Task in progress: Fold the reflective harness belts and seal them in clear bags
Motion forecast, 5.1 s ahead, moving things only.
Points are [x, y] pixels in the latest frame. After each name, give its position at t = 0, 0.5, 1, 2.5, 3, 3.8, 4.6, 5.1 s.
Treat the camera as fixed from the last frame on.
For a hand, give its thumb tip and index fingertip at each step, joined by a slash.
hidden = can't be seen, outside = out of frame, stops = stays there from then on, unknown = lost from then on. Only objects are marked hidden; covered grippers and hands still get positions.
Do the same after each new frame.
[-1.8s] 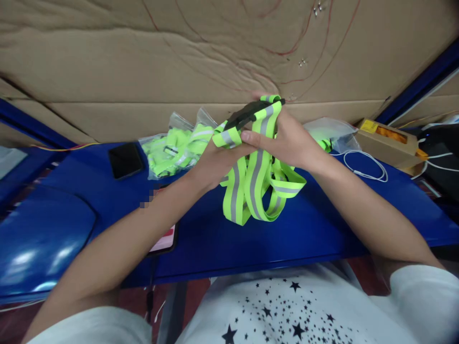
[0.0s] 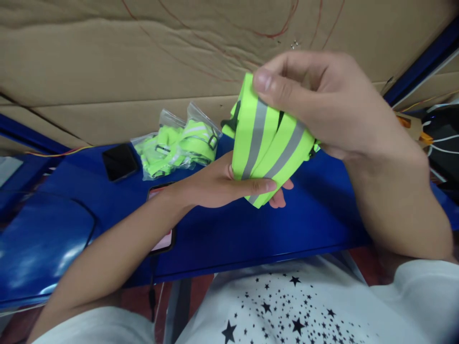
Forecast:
neon yellow reflective harness belt: [267, 143] [252, 161] [261, 157] [241, 173] [246, 153] [248, 134] [242, 158] [246, 145]
left hand: [283, 187]/[289, 188] [280, 171]/[286, 171] [282, 191]/[295, 192] [263, 180]/[265, 176] [260, 179]/[263, 158] [254, 156]/[256, 134] [271, 178]/[273, 171] [264, 186]/[262, 184]
right hand: [242, 86]/[255, 112] [227, 145]/[234, 150] unknown

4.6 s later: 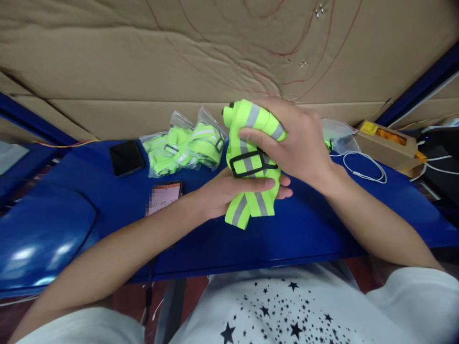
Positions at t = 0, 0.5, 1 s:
neon yellow reflective harness belt: [252, 161] [258, 149] [247, 147]
left hand: [279, 181]/[280, 176] [272, 189]/[269, 187] [268, 174]/[263, 177]
right hand: [243, 127]/[244, 117] [251, 109]/[250, 143] [245, 118]/[234, 128]

